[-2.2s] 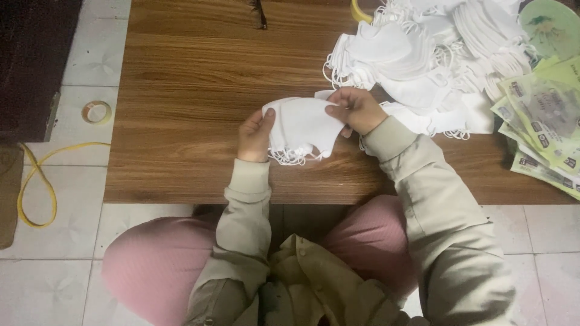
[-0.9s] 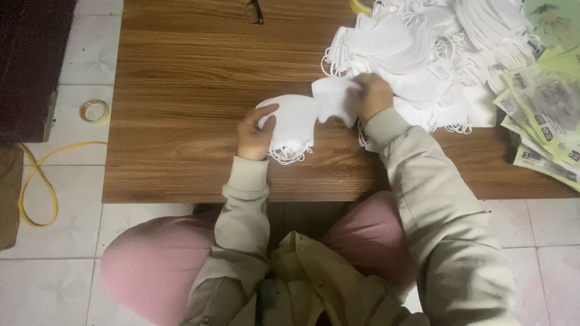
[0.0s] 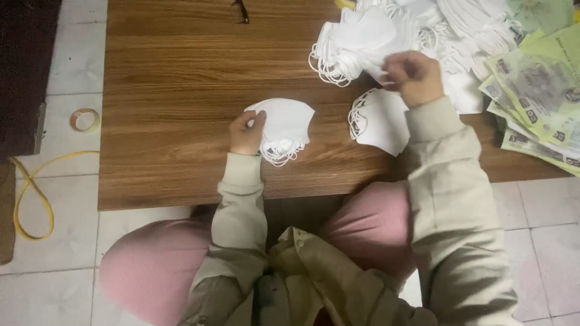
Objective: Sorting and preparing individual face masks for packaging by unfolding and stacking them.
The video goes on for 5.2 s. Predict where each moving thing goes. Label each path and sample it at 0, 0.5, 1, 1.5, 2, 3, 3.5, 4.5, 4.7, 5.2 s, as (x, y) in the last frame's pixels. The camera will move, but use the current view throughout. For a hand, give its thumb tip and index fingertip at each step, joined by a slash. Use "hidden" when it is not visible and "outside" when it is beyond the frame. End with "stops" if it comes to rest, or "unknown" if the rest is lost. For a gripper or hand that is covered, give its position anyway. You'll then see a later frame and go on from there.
small stack of folded white masks: (379, 120) (382, 123) (346, 111) (361, 91) (355, 92) stops
white face mask: (376, 65) (405, 80) (405, 80) (405, 80) hidden hidden hidden hidden hidden hidden
white face mask: hidden hidden hidden hidden (335, 98) (303, 127) (294, 122) hidden hidden hidden
white face mask: hidden hidden hidden hidden hidden hidden hidden (337, 100) (341, 99) (309, 128)
left hand: (268, 113)/(265, 116) (266, 114)/(265, 116) (265, 116)/(264, 118) (263, 113)/(262, 115) (260, 109)/(261, 106) (273, 113)/(278, 111) (262, 112)/(267, 108) (251, 107)/(255, 104) (251, 107)/(253, 105) (276, 113)/(280, 111)
right hand: (388, 65)/(388, 59) (386, 131)/(407, 114) (354, 114)/(351, 90) (361, 98)/(357, 89) (353, 107)/(353, 92) (312, 117)/(312, 113) (336, 96)/(335, 89) (344, 103)/(351, 89) (352, 83)/(357, 77) (316, 112)/(317, 106)

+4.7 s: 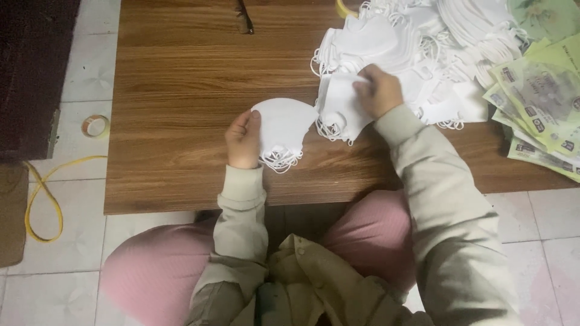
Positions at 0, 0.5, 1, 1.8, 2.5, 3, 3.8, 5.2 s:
white face mask: (344, 102) (312, 132) (309, 137) hidden hidden hidden hidden hidden
white face mask: hidden hidden hidden hidden (341, 102) (325, 123) (314, 140) (292, 128)
left hand: (254, 112)/(256, 110) (279, 117)/(283, 115) (288, 121)/(290, 118) (249, 112)/(251, 106) (251, 112)/(253, 108) (272, 117)/(273, 112) (284, 121)/(288, 118) (261, 115)/(260, 110)
right hand: (356, 86)/(360, 79) (318, 116)/(319, 110) (311, 121)/(312, 118) (341, 110)/(352, 90) (353, 87)/(354, 79) (322, 110)/(321, 104) (313, 123)/(314, 120) (342, 112)/(355, 95)

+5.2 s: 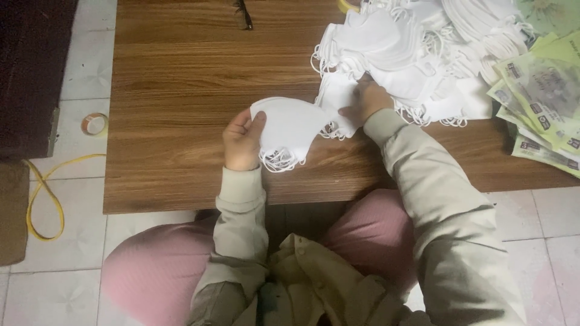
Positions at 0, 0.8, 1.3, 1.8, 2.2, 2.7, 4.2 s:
white face mask: hidden (322, 123) (310, 135) (295, 124) hidden hidden hidden
left hand: (260, 112)/(259, 108) (267, 114)/(268, 110) (286, 121)/(287, 117) (266, 112)/(265, 105) (251, 109)/(251, 104) (254, 110)/(253, 106) (257, 111)/(256, 106)
right hand: (343, 109)/(356, 92) (323, 107)/(326, 99) (312, 122)/(315, 116) (342, 97)/(348, 85) (338, 111)/(354, 87) (339, 111)/(353, 90) (352, 99)/(356, 86)

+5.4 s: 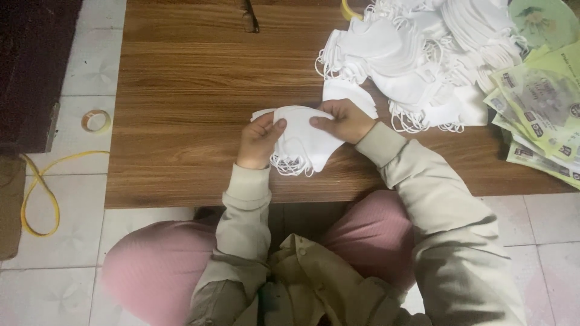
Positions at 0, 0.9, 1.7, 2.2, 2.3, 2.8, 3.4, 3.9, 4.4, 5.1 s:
white face mask: hidden hidden hidden hidden hidden (344, 100) (349, 100) (325, 121) (307, 136) (310, 128)
left hand: (283, 121)/(284, 115) (285, 120)/(282, 98) (275, 126)/(279, 116) (284, 131)/(290, 121) (286, 131)/(292, 121) (288, 132)/(294, 123) (287, 131)/(292, 123) (278, 111)/(293, 120) (279, 115)/(287, 122) (281, 121)/(284, 123)
right hand: (314, 121)/(315, 124) (306, 131)/(310, 116) (342, 111)/(355, 89) (343, 113)/(355, 96) (345, 112)/(356, 92) (355, 106)/(358, 88) (364, 90)/(364, 79) (338, 97)/(343, 89) (316, 117)/(317, 113) (322, 107)/(324, 103)

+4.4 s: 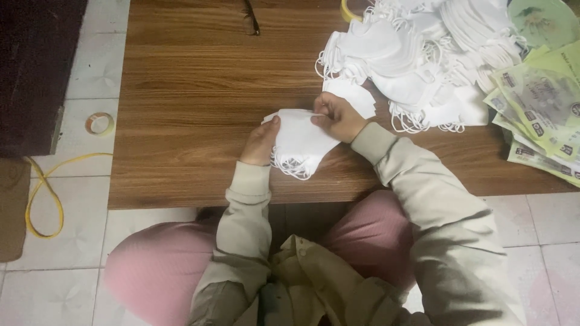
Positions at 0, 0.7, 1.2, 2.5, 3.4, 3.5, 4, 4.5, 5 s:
stack of white face masks: (292, 145) (292, 147) (290, 141) (294, 140) (287, 130) (287, 130) (287, 132) (295, 139) (289, 131)
white face mask: (305, 138) (308, 129) (319, 109) (271, 124) (280, 119) (281, 121) hidden hidden hidden
white face mask: hidden hidden hidden hidden (340, 106) (342, 107) (339, 98) (305, 132) (290, 122)
left hand: (277, 117)/(285, 124) (280, 123)/(283, 124) (273, 117)/(274, 115) (247, 109)/(250, 106) (248, 110)/(252, 107) (248, 110)/(253, 106) (259, 112)/(263, 107) (273, 114)/(279, 110) (257, 114)/(261, 107)
right hand: (315, 118)/(315, 114) (320, 108)/(321, 104) (334, 94)/(332, 87) (344, 115)/(355, 93) (349, 112)/(356, 90) (349, 105)/(358, 83) (353, 84)/(353, 76) (318, 115)/(319, 114) (337, 95)/(337, 94)

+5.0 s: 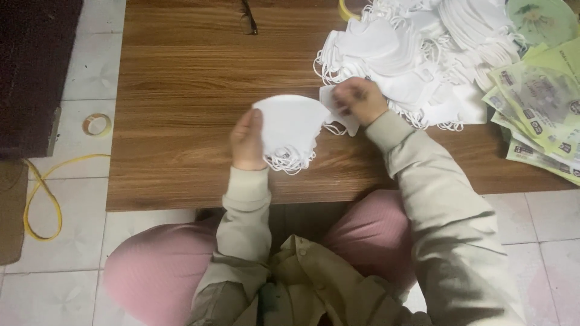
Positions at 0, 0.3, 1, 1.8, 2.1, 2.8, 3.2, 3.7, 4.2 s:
stack of white face masks: (288, 130) (283, 128) (284, 130) (286, 130) (288, 133) (295, 133) (288, 131) (294, 137) (290, 143)
white face mask: hidden hidden (339, 106) (346, 85) (310, 121) (297, 126) hidden hidden hidden
white face mask: hidden hidden hidden hidden hidden hidden (339, 102) (342, 98) (308, 126)
left hand: (256, 114)/(260, 107) (243, 109)/(250, 105) (247, 112)/(251, 108) (255, 113)/(257, 107) (265, 111)/(269, 106) (274, 115)/(277, 111) (260, 112)/(262, 107) (275, 125)/(280, 117) (271, 112)/(282, 116)
right hand: (337, 94)/(337, 93) (350, 113)/(358, 90) (349, 114)/(360, 90) (368, 77)/(366, 69) (323, 109)/(324, 105) (321, 100)/(320, 102) (347, 108)/(358, 90) (358, 91)/(360, 81) (321, 114)/(321, 110)

